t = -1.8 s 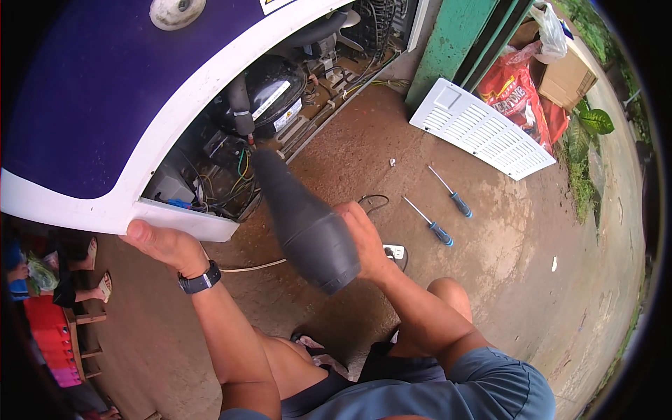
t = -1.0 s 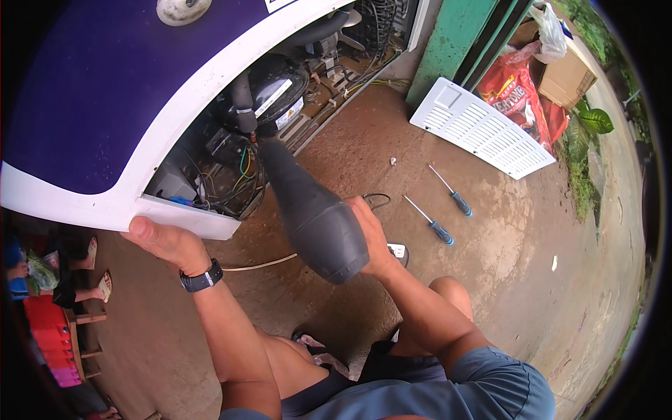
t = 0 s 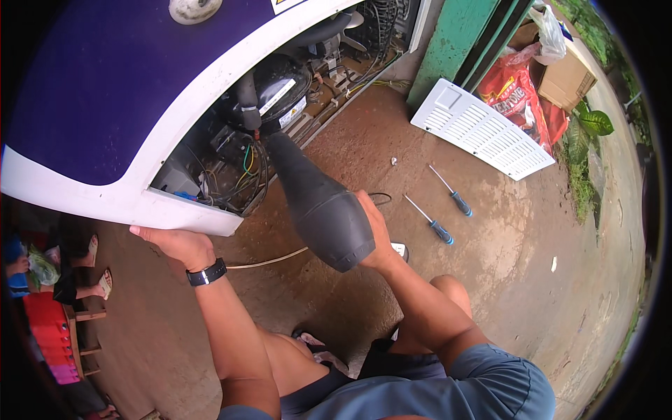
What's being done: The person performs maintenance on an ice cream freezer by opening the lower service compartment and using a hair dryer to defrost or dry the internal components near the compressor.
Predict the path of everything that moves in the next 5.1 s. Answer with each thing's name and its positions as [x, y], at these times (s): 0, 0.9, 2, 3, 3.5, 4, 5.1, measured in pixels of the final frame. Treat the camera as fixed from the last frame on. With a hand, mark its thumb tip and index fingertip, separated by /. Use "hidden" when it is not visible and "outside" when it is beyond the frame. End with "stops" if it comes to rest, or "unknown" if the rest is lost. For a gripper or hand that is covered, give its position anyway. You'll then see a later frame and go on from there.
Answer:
black hair dryer: [323, 208] [406, 149] [399, 150] [394, 149] [424, 143] [423, 143] [434, 119]
clear plastic control panel cover: hidden hidden hidden hidden [155, 185] [161, 176] [169, 220]
left hand: [131, 230]/[136, 195] [302, 112]/[324, 121] unknown
right hand: [333, 234]/[337, 203] [386, 187]/[393, 163] [393, 185]/[393, 167] [382, 178]/[384, 164] [405, 174]/[407, 169] [409, 173]/[413, 172] [412, 152]/[423, 144]

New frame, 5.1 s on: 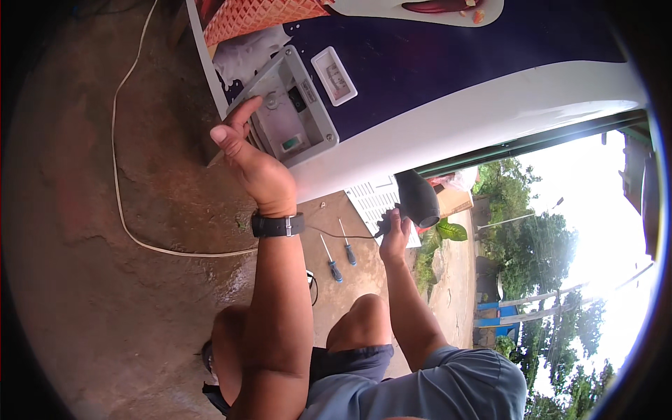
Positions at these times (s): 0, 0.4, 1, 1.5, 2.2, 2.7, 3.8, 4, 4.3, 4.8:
black hair dryer: [417, 198] [418, 198] [410, 203] [397, 204] [384, 211] [384, 212] [371, 195] [371, 197] [366, 197] [371, 198]
clear plastic control panel cover: [224, 150] [214, 155] [240, 129] hidden hidden hidden hidden hidden hidden hidden
left hand: [212, 131]/[256, 98] [203, 142]/[256, 107] [225, 128]/[275, 100] [246, 112]/[264, 92] [244, 98]/[230, 79] [235, 91]/[223, 78] [229, 92]/[220, 84] [233, 93]/[226, 80] [229, 92]/[223, 80] [221, 93]/[220, 82]
right hand: [397, 209]/[396, 207] [398, 208]/[398, 206] [391, 215]/[390, 213] [379, 217]/[375, 215] [369, 224]/[364, 219] [371, 223]/[366, 218] [363, 219]/[367, 206] [362, 221]/[364, 207] [357, 220]/[358, 206] [364, 220]/[364, 209]

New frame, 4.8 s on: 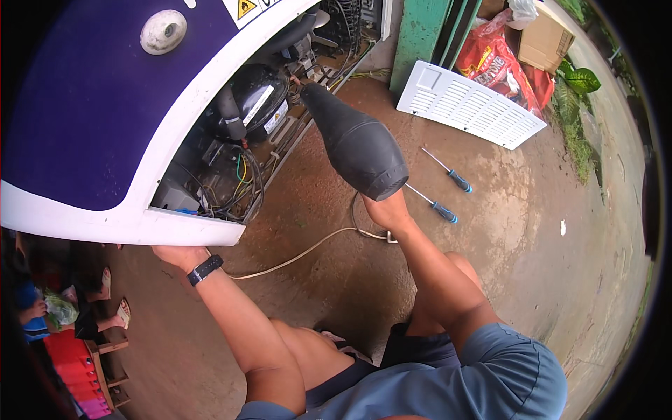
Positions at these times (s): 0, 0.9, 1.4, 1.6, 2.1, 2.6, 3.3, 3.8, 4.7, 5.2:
black hair dryer: [357, 144] [331, 177] [284, 208] [290, 207] [281, 208] [266, 201] [286, 200] [289, 199] [243, 196] [255, 195]
left hand: [144, 227]/[150, 209] [294, 229]/[265, 200] [340, 227]/[321, 201] [336, 239]/[327, 210] [327, 243]/[317, 213] [306, 231]/[292, 203] [318, 233]/[309, 209] [321, 235]/[314, 211] [291, 224]/[277, 199] [301, 227]/[291, 204]
right hand: [362, 179]/[358, 163] [348, 220]/[347, 189] [364, 216]/[355, 175] [374, 71]/[379, 63] [348, 30]/[354, 29] [343, 31]/[351, 30] [348, 36]/[353, 29] [347, 37]/[353, 28] [286, 154]/[279, 116] [269, 171]/[268, 129]

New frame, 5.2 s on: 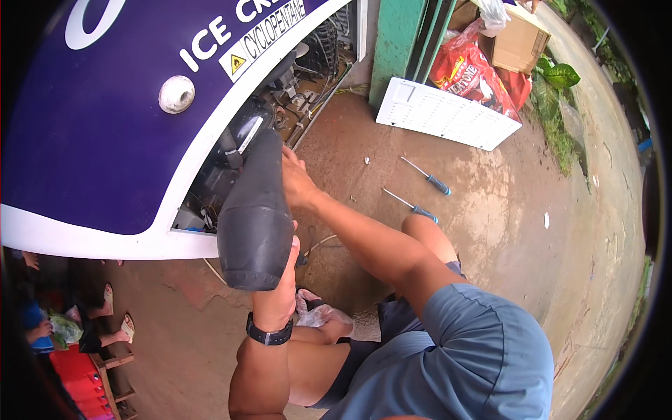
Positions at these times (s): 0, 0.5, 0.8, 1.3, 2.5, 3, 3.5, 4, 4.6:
black hair dryer: [256, 215] [267, 210] [269, 204] [283, 185] [276, 170] [274, 168] [269, 169] [274, 170] [275, 170]
left hand: [294, 239]/[284, 220] [301, 234]/[294, 221] [302, 229]/[292, 209] [312, 211]/[296, 187] [303, 198]/[286, 175] [304, 193]/[283, 170] [297, 197]/[279, 172] [302, 197]/[283, 173] [303, 194]/[287, 174]
right hand: [263, 189]/[260, 152] [315, 88]/[321, 74] [337, 87]/[333, 73] [343, 153]/[340, 137] [330, 107]/[329, 95] [320, 80]/[314, 78] [319, 80]/[318, 73] [319, 76]/[312, 76] [332, 69]/[321, 60]

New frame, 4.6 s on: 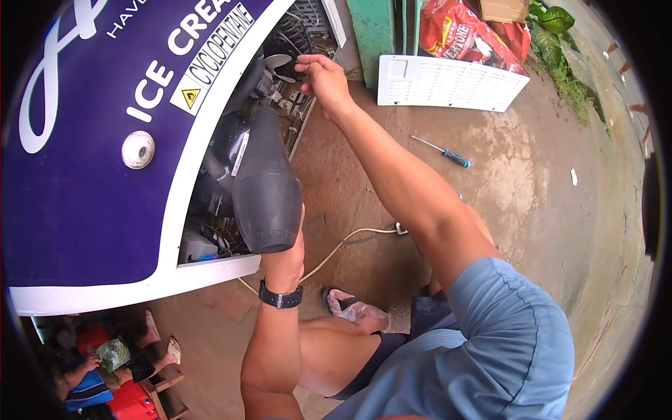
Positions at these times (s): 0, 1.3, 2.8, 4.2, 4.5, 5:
black hair dryer: [267, 186] [314, 161] [295, 150] [295, 144] stops
left hand: [301, 204]/[281, 186] [338, 203]/[318, 185] [270, 157]/[285, 137] [259, 171]/[277, 144] [248, 176]/[260, 163] [244, 176]/[257, 167]
right hand: [307, 64]/[294, 58] [337, 194]/[329, 164] [329, 173]/[321, 152] [330, 162]/[319, 141] stops

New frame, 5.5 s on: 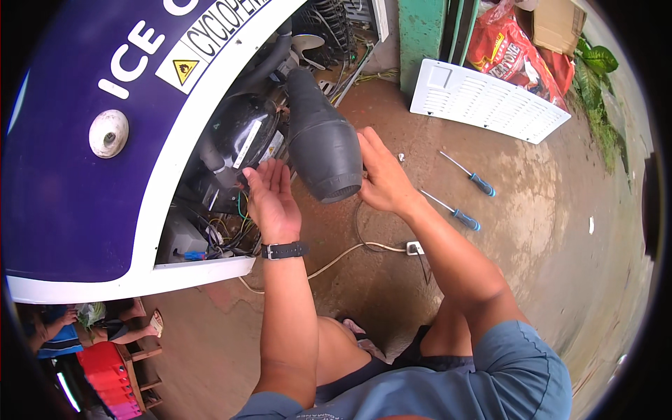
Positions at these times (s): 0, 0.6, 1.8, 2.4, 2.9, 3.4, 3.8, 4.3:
black hair dryer: [321, 140] [323, 138] [310, 143] [277, 147] [291, 152] [300, 154] [305, 149] [318, 143]
left hand: [243, 170]/[266, 162] [244, 165]/[267, 161] [298, 159]/[285, 143] [317, 163]/[298, 141] [323, 176]/[303, 153] [337, 175]/[319, 155] [339, 187]/[323, 159] [257, 165]/[274, 153]
right hand: [354, 169]/[345, 144] [356, 167]/[347, 141] [345, 177]/[340, 151] [328, 172]/[325, 131] [344, 46]/[328, 44] [353, 194]/[344, 154] [337, 191]/[330, 158] [346, 185]/[342, 151]

